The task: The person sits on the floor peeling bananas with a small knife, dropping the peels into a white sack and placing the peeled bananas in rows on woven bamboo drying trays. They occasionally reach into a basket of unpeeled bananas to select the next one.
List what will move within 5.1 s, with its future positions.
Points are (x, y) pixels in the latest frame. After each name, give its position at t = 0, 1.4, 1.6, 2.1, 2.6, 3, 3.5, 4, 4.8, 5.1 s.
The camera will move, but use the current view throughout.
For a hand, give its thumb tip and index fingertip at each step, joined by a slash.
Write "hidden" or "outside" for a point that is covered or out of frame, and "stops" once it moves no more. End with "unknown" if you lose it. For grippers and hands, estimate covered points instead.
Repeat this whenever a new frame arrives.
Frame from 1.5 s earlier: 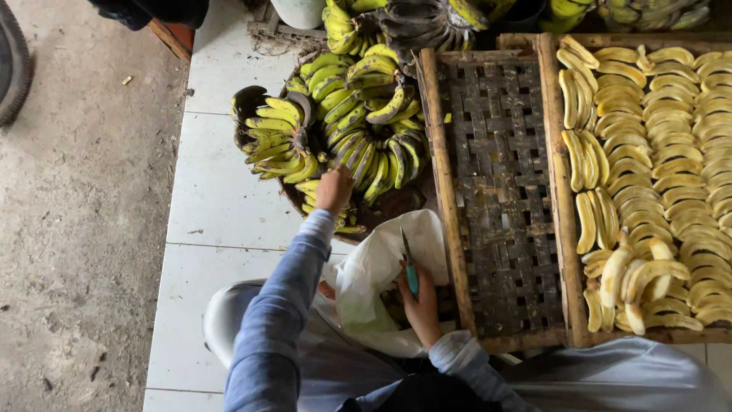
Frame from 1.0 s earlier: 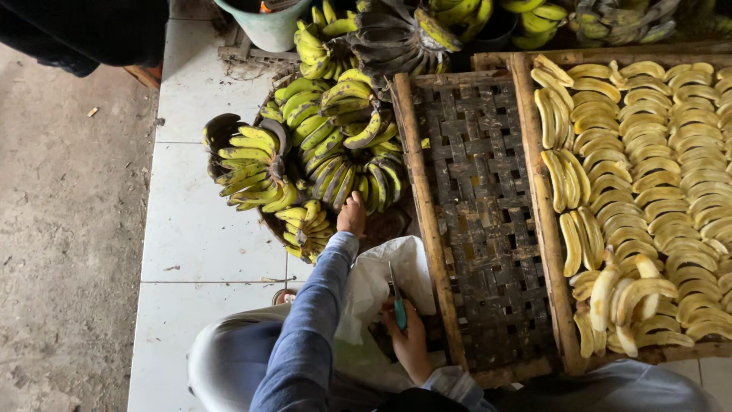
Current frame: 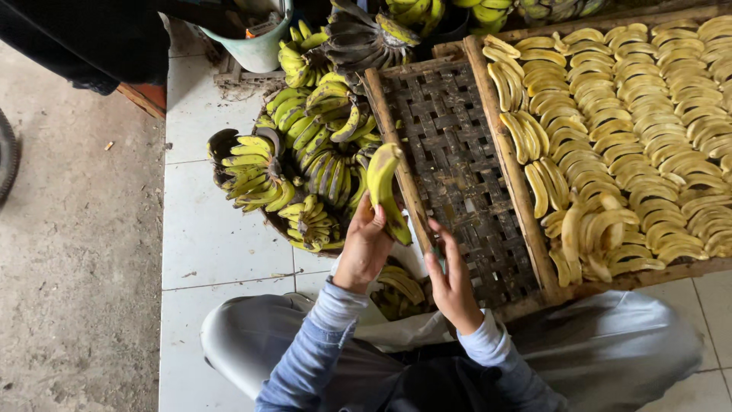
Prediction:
small knife with teal handle: (437, 244) (393, 258) (421, 236) (431, 278) (432, 237) (465, 243) (416, 245) (405, 225) (428, 254) (492, 251)
first banana: (385, 192) (383, 203) (388, 227) (365, 203) (398, 235) (340, 241) (377, 217) (360, 219) (416, 223) (477, 233)
left hand: (378, 207)/(383, 183) (383, 221)/(399, 198) (387, 236)/(398, 208) (374, 214)/(375, 195) (411, 247)/(403, 223) (359, 246)/(362, 208) (382, 223)/(388, 210) (384, 220)/(361, 204) (405, 227)/(409, 212) (383, 193)/(390, 180)
right hand: (428, 255)/(431, 228) (404, 264)/(405, 242) (433, 248)/(433, 226) (433, 286)/(430, 245) (420, 225)/(419, 214) (451, 240)/(439, 243) (399, 253)/(410, 242) (396, 220)/(396, 221) (407, 257)/(414, 239) (467, 257)/(484, 247)

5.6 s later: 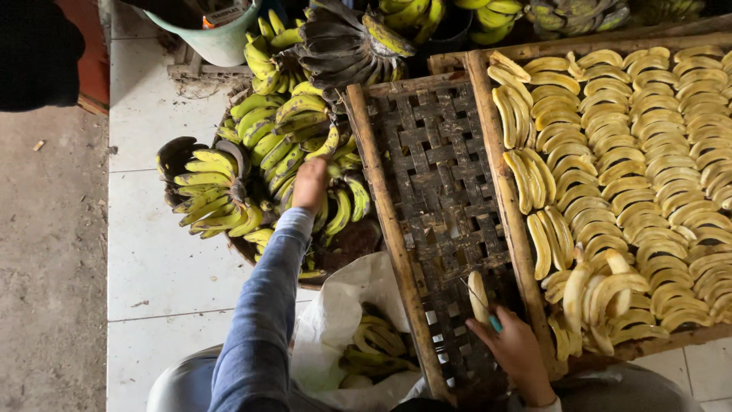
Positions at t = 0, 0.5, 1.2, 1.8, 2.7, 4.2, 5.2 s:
small knife with teal handle: (488, 312) (402, 289) (364, 321) (417, 330) (395, 293) (340, 357) (471, 390)
first banana: (478, 298) (475, 327) stops
second banana: hidden (359, 275) (353, 309) (269, 400) (346, 323) (304, 287) (354, 282)
left hand: (327, 169)/(329, 155) (364, 253)/(360, 227) (360, 318)/(355, 284) outside/(264, 368) (364, 332)/(342, 289) (298, 278)/(295, 257) (364, 305)/(358, 261)
right hand: (470, 321)/(489, 313) (407, 300)/(417, 263) (369, 329)/(376, 302) (414, 306)/(412, 333) (375, 287)/(367, 298) (346, 365)/(343, 328) (493, 400)/(474, 377)

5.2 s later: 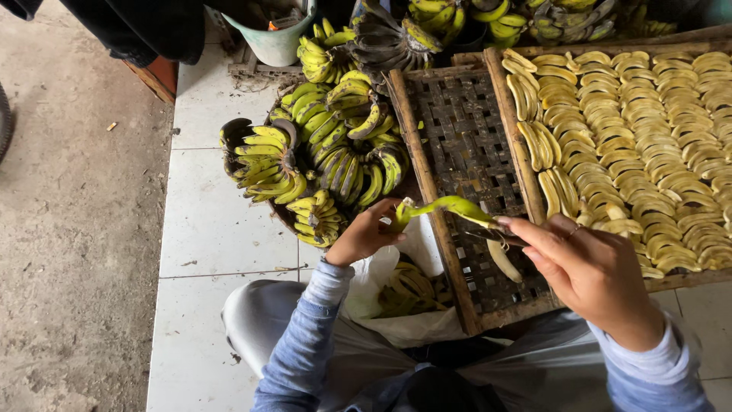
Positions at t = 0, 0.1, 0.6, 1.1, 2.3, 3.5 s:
small knife with teal handle: (509, 239) (503, 247) (453, 225) (491, 213) (411, 243) (466, 250)
second banana: (397, 217) (392, 200) (421, 220) (386, 197) (392, 205) (393, 235)
left hand: (406, 235)/(400, 202) (404, 223)/(395, 202) (430, 236)/(419, 219) (388, 203)/(389, 181) (391, 207)/(389, 197) (395, 207)/(405, 213)
right hand: (524, 250)/(512, 221) (505, 261)/(493, 234) (434, 218)/(439, 207) (473, 207)/(461, 207) (400, 245)/(406, 233) (451, 254)/(458, 251)

